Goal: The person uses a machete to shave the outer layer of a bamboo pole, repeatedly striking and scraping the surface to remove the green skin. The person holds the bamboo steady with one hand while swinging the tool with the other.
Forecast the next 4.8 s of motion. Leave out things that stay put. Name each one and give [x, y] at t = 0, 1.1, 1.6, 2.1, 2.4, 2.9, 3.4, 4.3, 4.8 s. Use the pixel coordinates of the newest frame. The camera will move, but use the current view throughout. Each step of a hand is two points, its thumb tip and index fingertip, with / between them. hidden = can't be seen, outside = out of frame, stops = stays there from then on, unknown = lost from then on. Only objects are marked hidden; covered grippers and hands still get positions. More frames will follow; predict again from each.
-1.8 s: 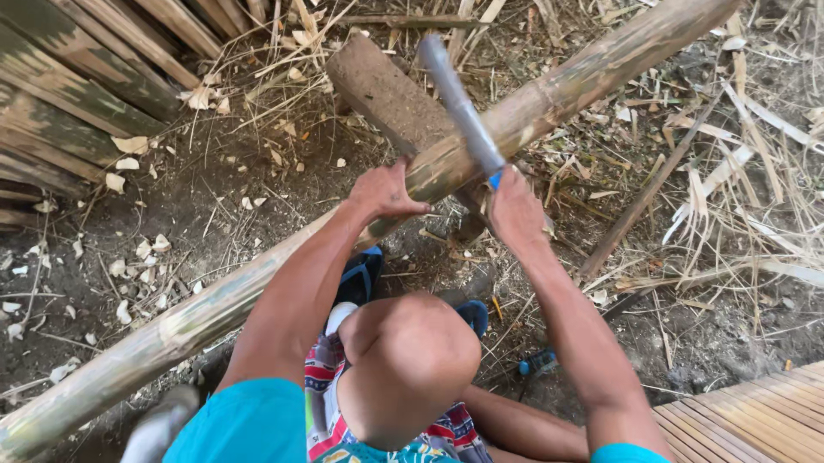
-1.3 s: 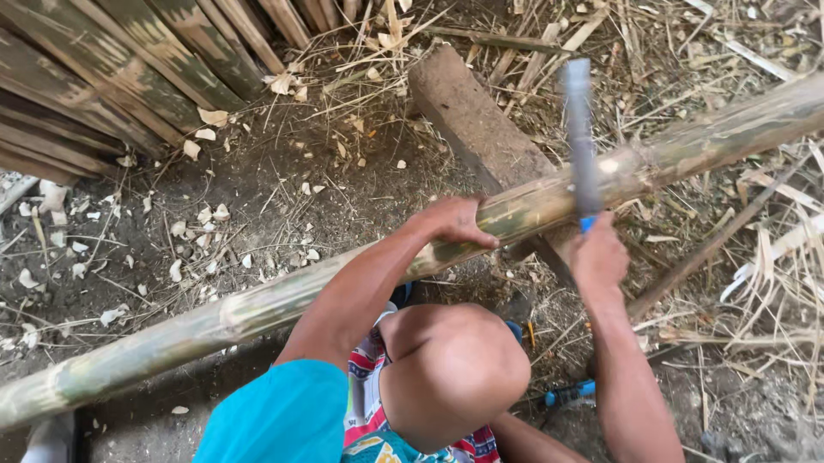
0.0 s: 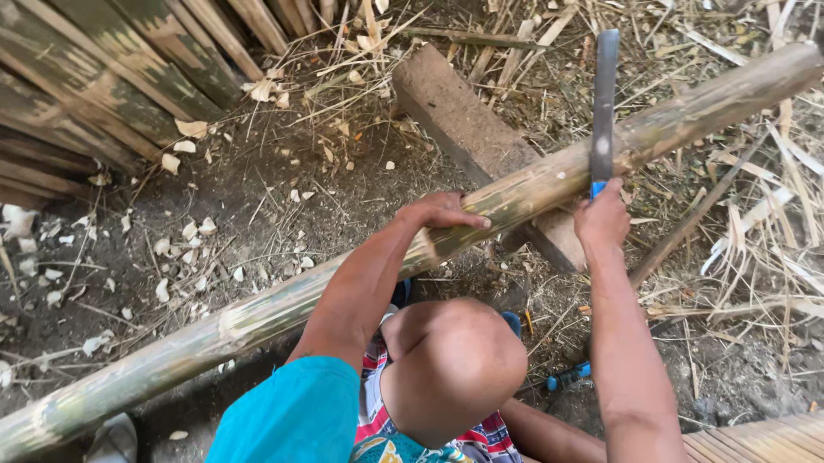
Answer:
machete with blue handle: [603, 129] [506, 168] [434, 208] [525, 152] [530, 153] [522, 156] [469, 170] [586, 168] [512, 163]
long bamboo pole: [337, 273] [409, 240] [420, 240] [420, 235] [416, 233] [418, 235] [416, 232] [416, 239] [420, 241]
left hand: [486, 229]/[467, 206] [406, 263]/[392, 218] [427, 268]/[399, 218] [423, 267]/[394, 215] [423, 266]/[391, 216] [418, 264]/[391, 215] [419, 263]/[390, 215] [419, 271]/[395, 217] [416, 274]/[397, 221]
right hand: [587, 198]/[619, 179] [518, 233]/[536, 216] [510, 238]/[521, 236] [537, 228]/[547, 214] [555, 223]/[560, 211] [536, 227]/[544, 211] [527, 229]/[527, 220] [576, 226]/[597, 216] [534, 224]/[541, 225]

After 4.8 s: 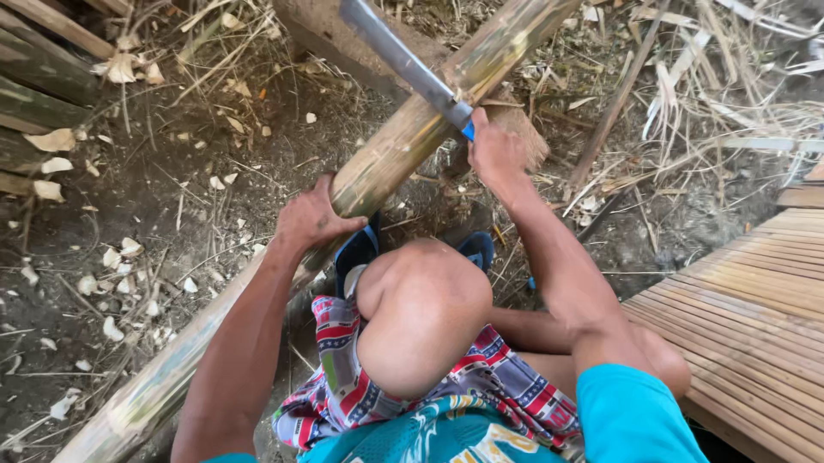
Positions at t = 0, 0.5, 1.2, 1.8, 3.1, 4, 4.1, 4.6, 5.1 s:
machete with blue handle: [418, 77] [542, 44] [413, 85] [535, 44] [444, 50] [513, 45] [422, 74] [352, 140] [350, 134]
long bamboo pole: [354, 192] [357, 199] [362, 196] [362, 199] [353, 192] [347, 189] [347, 187] [342, 187] [339, 184]
right hand: [461, 135]/[468, 134] [530, 109]/[543, 91] [482, 145]/[487, 136] [541, 110]/[549, 97] [478, 118]/[482, 99] [519, 103]/[530, 90] [466, 142]/[473, 126] [436, 170]/[434, 154] [444, 156]/[441, 149]

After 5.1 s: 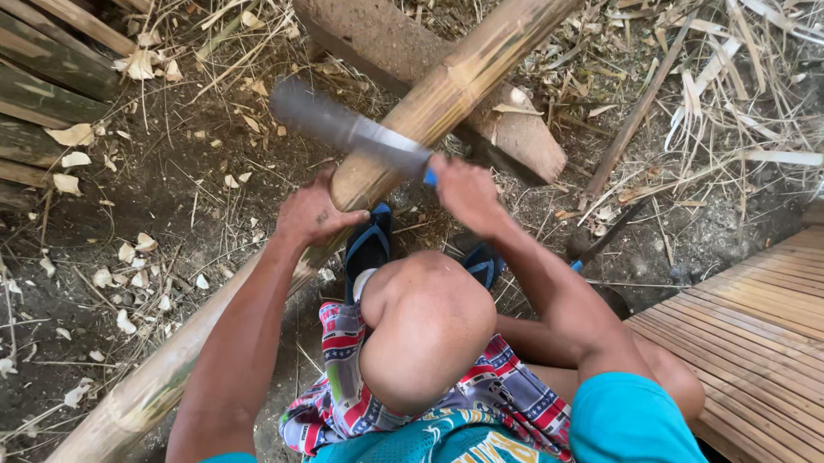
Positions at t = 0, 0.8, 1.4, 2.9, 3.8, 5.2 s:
machete with blue handle: [367, 136] [485, 72] [429, 99] [413, 108] [524, 78] [491, 63]
long bamboo pole: [354, 188] [354, 178] [375, 199] [368, 201] [364, 202] [359, 200]
left hand: [368, 223]/[331, 174] [362, 218]/[327, 166] [381, 234]/[343, 184] [376, 237]/[337, 185] [366, 234]/[352, 190] [371, 236]/[334, 181]
right hand: [462, 161]/[459, 154] [509, 140]/[524, 127] [475, 175]/[481, 160] [487, 156]/[489, 144] [544, 154]/[555, 137] [502, 121]/[504, 108]

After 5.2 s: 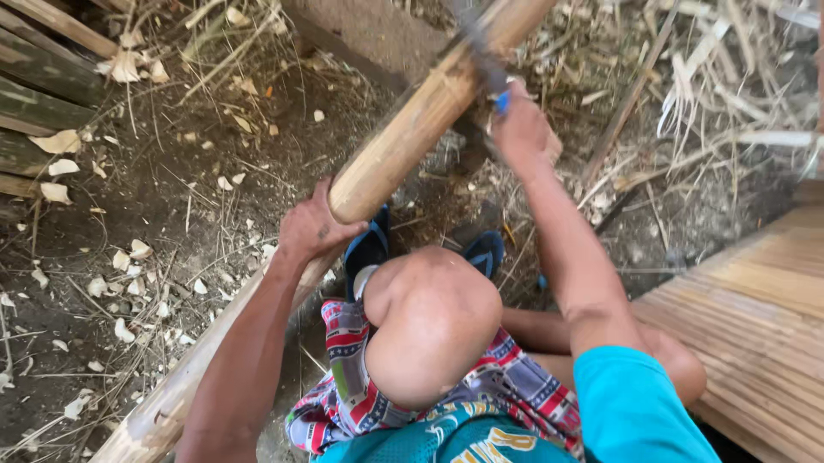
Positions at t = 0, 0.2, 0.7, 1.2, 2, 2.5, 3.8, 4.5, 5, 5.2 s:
machete with blue handle: [479, 49] [406, 74] [391, 123] [369, 173] [435, 91] [346, 146] [364, 151] [402, 63] [358, 113] [464, 37]
long bamboo pole: [354, 195] [358, 198] [361, 195] [362, 209] [348, 200] [355, 194] [348, 192] [345, 188] [342, 180] [342, 187]
left hand: [369, 231]/[329, 178] [371, 233]/[330, 179] [371, 230]/[330, 178] [371, 235]/[328, 179] [352, 222]/[328, 191] [369, 227]/[321, 180] [359, 221]/[319, 190] [358, 213]/[325, 179] stops
right hand: [493, 107]/[495, 94] [474, 131]/[476, 119] [475, 149]/[473, 134] [465, 166]/[465, 160] [483, 154]/[495, 124] [428, 172]/[432, 163] [454, 158]/[449, 149] [464, 118]/[460, 106] [442, 147]/[442, 137] [483, 100]/[486, 87]

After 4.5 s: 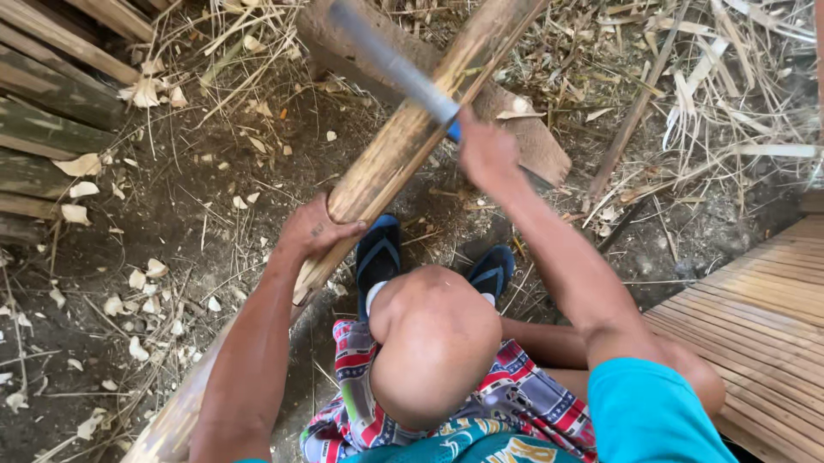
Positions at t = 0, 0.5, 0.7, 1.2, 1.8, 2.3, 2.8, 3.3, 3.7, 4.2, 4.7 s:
machete with blue handle: [409, 80] [366, 128] [471, 55] [465, 56] [445, 101] [364, 200] [463, 76] [435, 97] [530, 59] [429, 89] [479, 72]
long bamboo pole: [353, 202] [350, 194] [349, 200] [352, 200] [354, 208] [364, 225] [361, 219] [366, 217] [361, 218] [360, 219] [368, 218]
left hand: [365, 227]/[332, 192] [358, 221]/[330, 196] [360, 225]/[333, 192] [354, 222]/[334, 197] [362, 238]/[329, 203] [369, 253]/[342, 197] [369, 251]/[340, 196] [365, 250]/[341, 194] [363, 252]/[342, 199] [365, 253]/[345, 200] [372, 252]/[346, 195]
right hand: [470, 133]/[467, 121] [448, 162]/[449, 152] [490, 116]/[492, 104] [481, 113]/[481, 103] [496, 167]/[502, 150] [444, 200]/[440, 190] [493, 132]/[499, 131] [482, 161]/[485, 150] [526, 115]/[533, 99] [484, 159]/[482, 145] [516, 149]/[528, 127]

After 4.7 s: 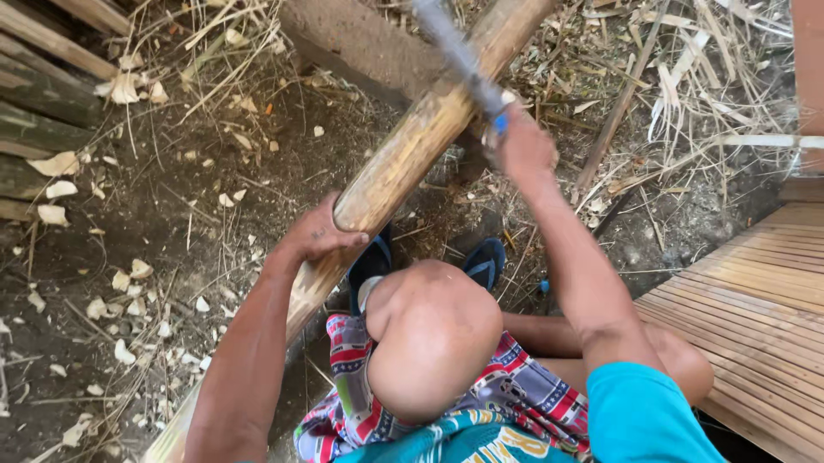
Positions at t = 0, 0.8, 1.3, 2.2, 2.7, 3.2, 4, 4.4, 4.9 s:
machete with blue handle: [463, 62] [392, 98] [374, 114] [335, 158] [475, 55] [437, 58] [507, 45] [503, 60] [429, 106]
long bamboo pole: [359, 210] [347, 210] [344, 209] [337, 200] [338, 207] [350, 208] [360, 210] [382, 205] [377, 207]
left hand: [364, 243]/[336, 189] [360, 240]/[316, 196] [356, 238]/[317, 193] [346, 232]/[312, 188] [348, 237]/[309, 191] [363, 242]/[320, 192] [374, 235]/[328, 187] [434, 161]/[392, 104] [427, 166]/[390, 114]
right hand: [503, 138]/[514, 115] [449, 162]/[447, 148] [447, 161]/[446, 155] [433, 167]/[427, 160] [487, 118]/[493, 101] [468, 134]/[470, 120] [521, 108]/[525, 96] [527, 138]/[539, 120] [484, 166]/[494, 145]

